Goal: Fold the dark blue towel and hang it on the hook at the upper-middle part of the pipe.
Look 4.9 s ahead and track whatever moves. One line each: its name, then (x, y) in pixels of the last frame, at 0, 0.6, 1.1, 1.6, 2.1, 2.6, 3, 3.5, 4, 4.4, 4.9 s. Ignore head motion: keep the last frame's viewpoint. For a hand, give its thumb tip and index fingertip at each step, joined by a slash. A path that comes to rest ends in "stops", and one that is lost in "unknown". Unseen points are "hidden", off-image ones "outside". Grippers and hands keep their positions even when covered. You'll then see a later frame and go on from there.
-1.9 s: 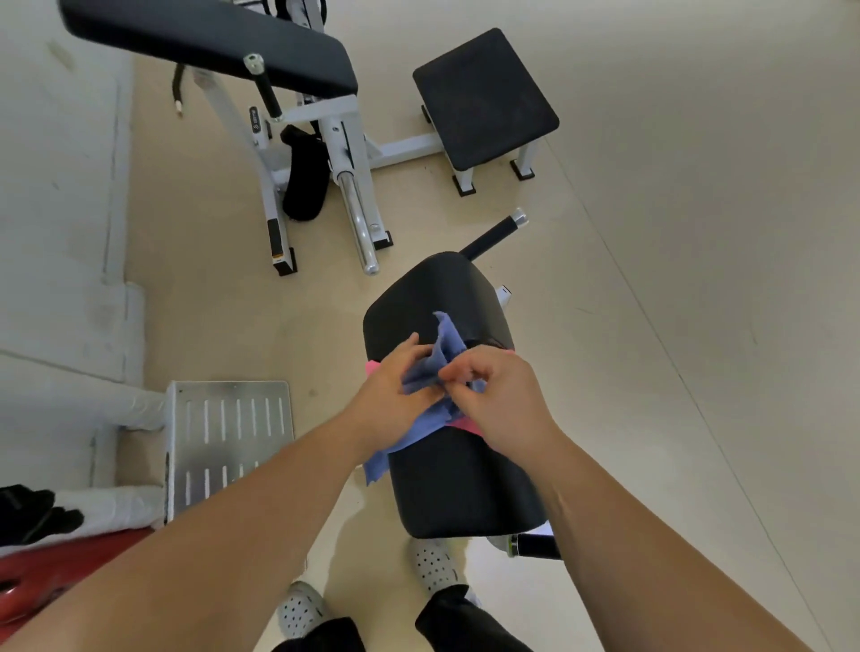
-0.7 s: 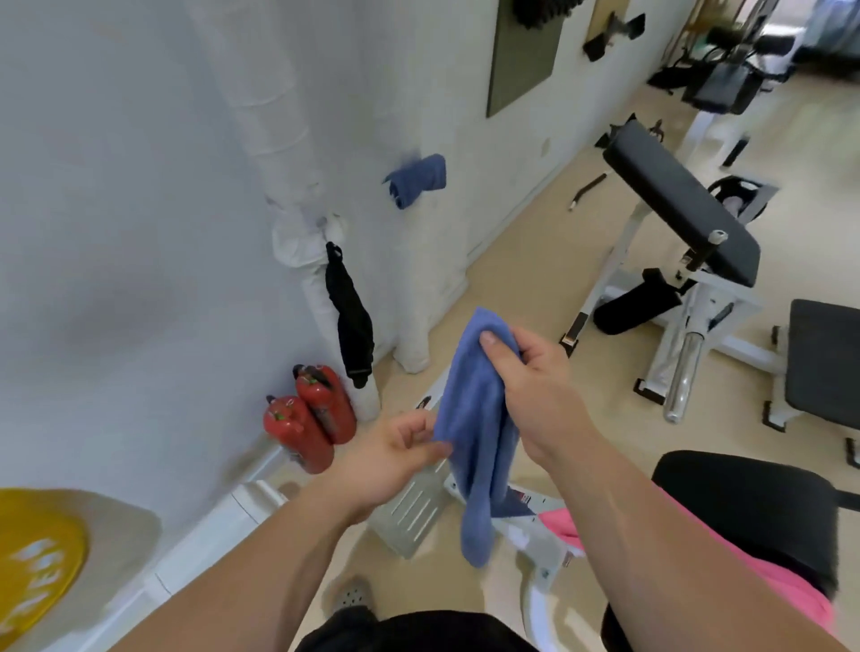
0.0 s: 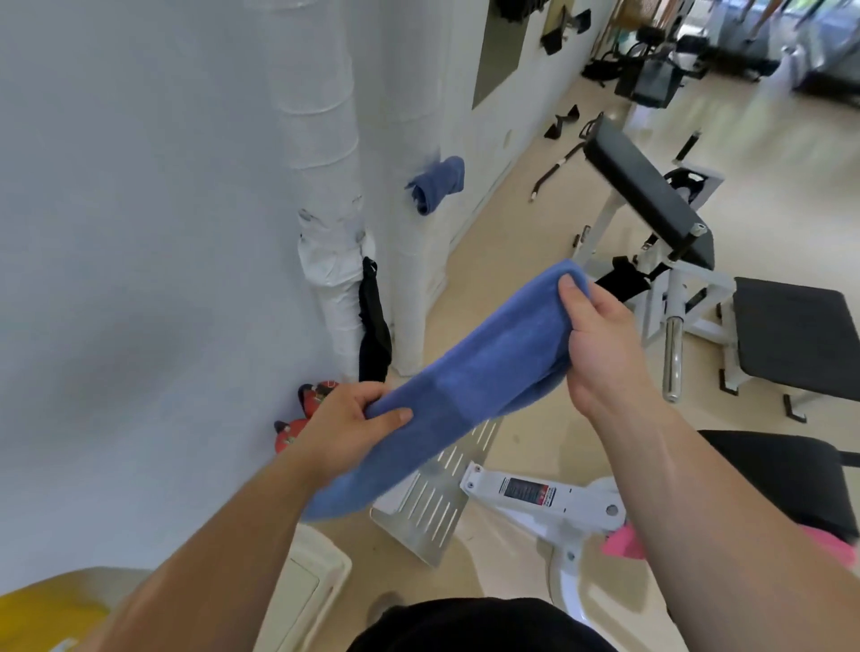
dark blue towel: (464, 390) (379, 437) (384, 407) (381, 443) (358, 424) (371, 449) (337, 465) (350, 483) (308, 443) (300, 411) (370, 412)
left hand: (404, 409)/(390, 424) (353, 386)/(360, 389) (302, 436)/(319, 429) (337, 390)/(353, 396) (343, 393)/(365, 379) (346, 394)/(366, 384) (336, 395)/(361, 398) (339, 408)/(366, 409) (275, 365)/(300, 369) (200, 339)/(223, 339) (235, 361)/(257, 363)
right hand: (563, 278)/(543, 295) (413, 369)/(399, 329) (419, 338)/(409, 351) (437, 355)/(429, 324) (381, 380)/(350, 369) (372, 381)/(374, 388) (351, 408)/(352, 411) (345, 415)/(354, 417) (367, 453)/(382, 446) (427, 436)/(432, 431) (476, 352)/(494, 348)

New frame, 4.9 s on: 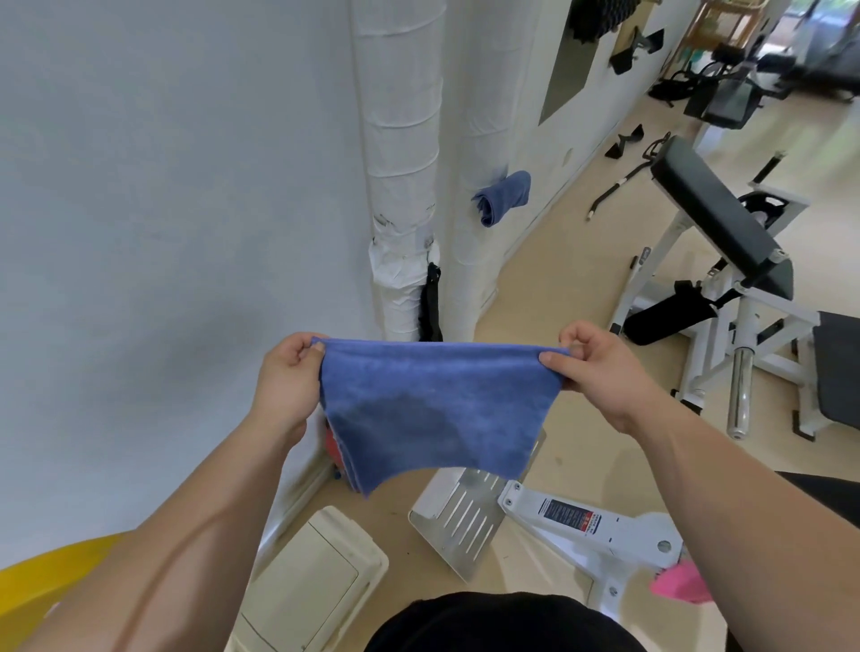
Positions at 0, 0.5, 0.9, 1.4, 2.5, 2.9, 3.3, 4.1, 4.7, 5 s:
dark blue towel: (437, 406) (504, 389) (577, 375) (617, 388) (555, 329) (624, 352) (585, 326) (504, 335) (566, 356) (570, 337)
left hand: (317, 347)/(336, 351) (386, 349)/(419, 342) (537, 328)/(564, 300) (580, 330)/(594, 326) (488, 302)/(506, 288) (581, 315)/(610, 256) (573, 284)/(612, 271) (424, 299)/(441, 253) (534, 343)/(559, 311) (591, 358)/(610, 304)
right hand: (544, 358)/(563, 355) (610, 332)/(595, 319) (589, 333)/(581, 316) (590, 340)/(605, 335) (594, 296)/(605, 299) (623, 268)/(641, 278) (615, 314)/(611, 308) (582, 371)/(572, 364) (574, 334)/(564, 312) (564, 322)/(560, 305)

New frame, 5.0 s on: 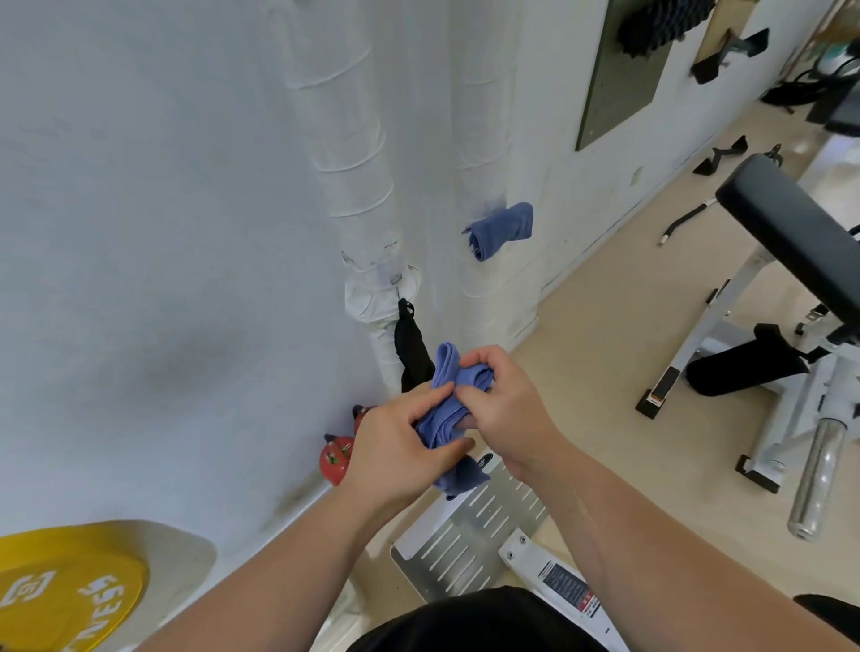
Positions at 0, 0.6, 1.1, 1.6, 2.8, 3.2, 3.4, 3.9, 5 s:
dark blue towel: (450, 410) (496, 437) (465, 419) (384, 387) (580, 97) outside outside outside outside
left hand: (470, 438)/(474, 381) (459, 415)/(482, 372) (426, 407)/(356, 368) (325, 376)/(322, 349) (559, 100)/(562, 66) outside outside outside outside
right hand: (459, 389)/(459, 369) (515, 383)/(509, 318) (495, 359)/(489, 329) (428, 365)/(397, 338) (600, 77)/(601, 67) outside outside outside outside

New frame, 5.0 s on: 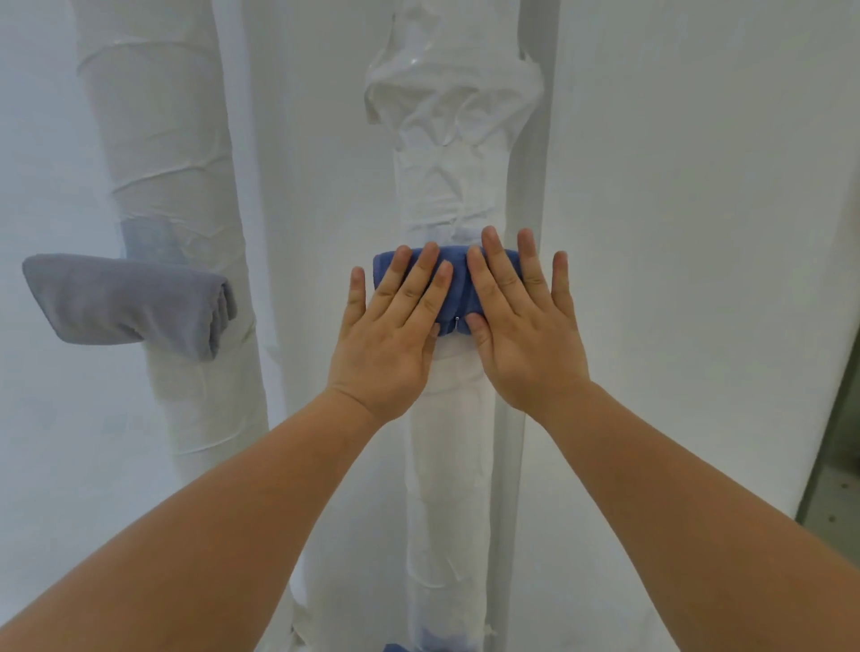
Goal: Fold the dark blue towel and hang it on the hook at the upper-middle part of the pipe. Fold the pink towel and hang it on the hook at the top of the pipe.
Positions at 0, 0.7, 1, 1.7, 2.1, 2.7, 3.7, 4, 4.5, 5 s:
left hand: (428, 318)/(433, 259) (443, 330)/(440, 261) (418, 360)/(405, 279) (248, 585)/(263, 502) outside outside unknown
right hand: (476, 307)/(482, 248) (467, 330)/(488, 255) (473, 361)/(511, 279) (280, 571)/(326, 508) outside unknown

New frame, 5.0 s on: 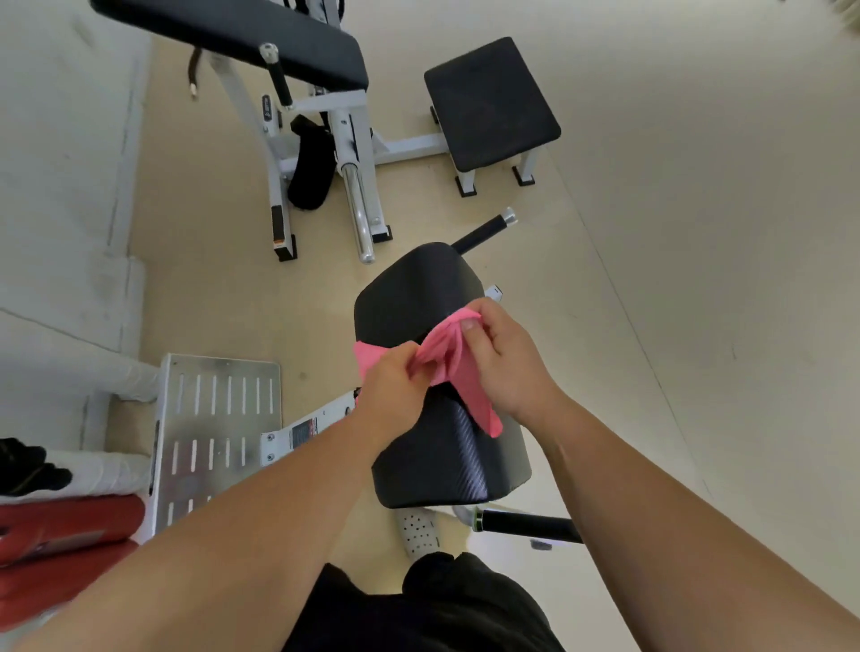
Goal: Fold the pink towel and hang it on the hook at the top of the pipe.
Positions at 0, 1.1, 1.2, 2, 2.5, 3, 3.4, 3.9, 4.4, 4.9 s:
pink towel: (450, 356) outside outside outside outside outside outside outside outside outside
left hand: (433, 357)/(434, 372) outside outside outside outside outside outside outside outside outside
right hand: (470, 317)/(455, 329) (121, 369)/(162, 385) (41, 381)/(106, 404) outside outside outside outside outside outside outside

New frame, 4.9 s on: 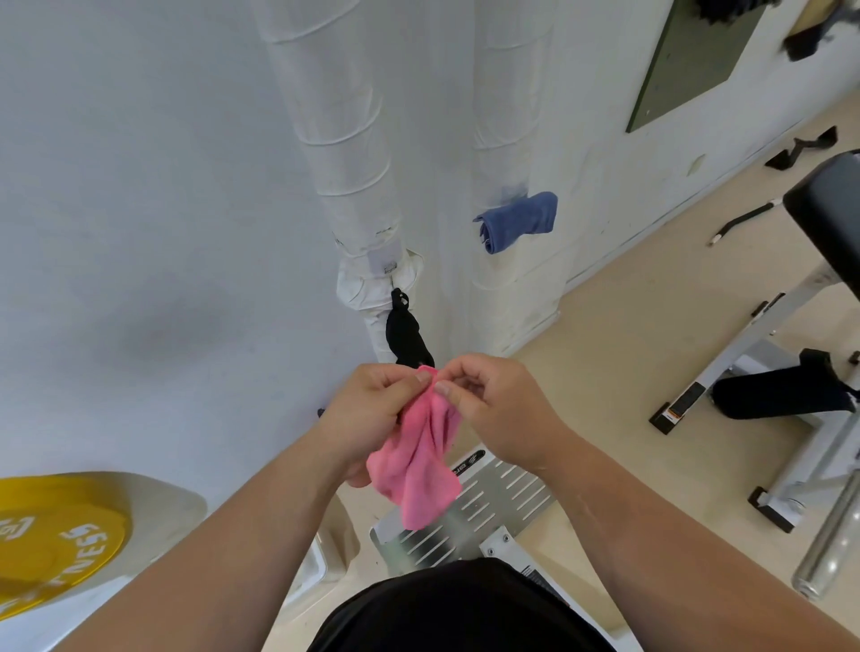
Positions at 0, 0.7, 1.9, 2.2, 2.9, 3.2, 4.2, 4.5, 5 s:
pink towel: (421, 450) (461, 457) (377, 338) (440, 303) (457, 354) (449, 340) (462, 421) (436, 415) (429, 386)
left hand: (427, 370)/(432, 403) (432, 385)/(448, 396) (273, 245)/(289, 252) (299, 242)/(318, 239) (328, 276)/(341, 260) (306, 303)/(336, 296) (424, 334)/(433, 307) (437, 341)/(459, 328) (377, 303)/(394, 285)
right hand: (442, 389)/(437, 393) (432, 374)/(434, 377) (491, 323)/(509, 335) (553, 237)/(568, 251) (601, 264)/(575, 255) (588, 292)/(560, 291) (441, 349)/(448, 342) (441, 345)/(450, 339) (484, 335)/(503, 340)

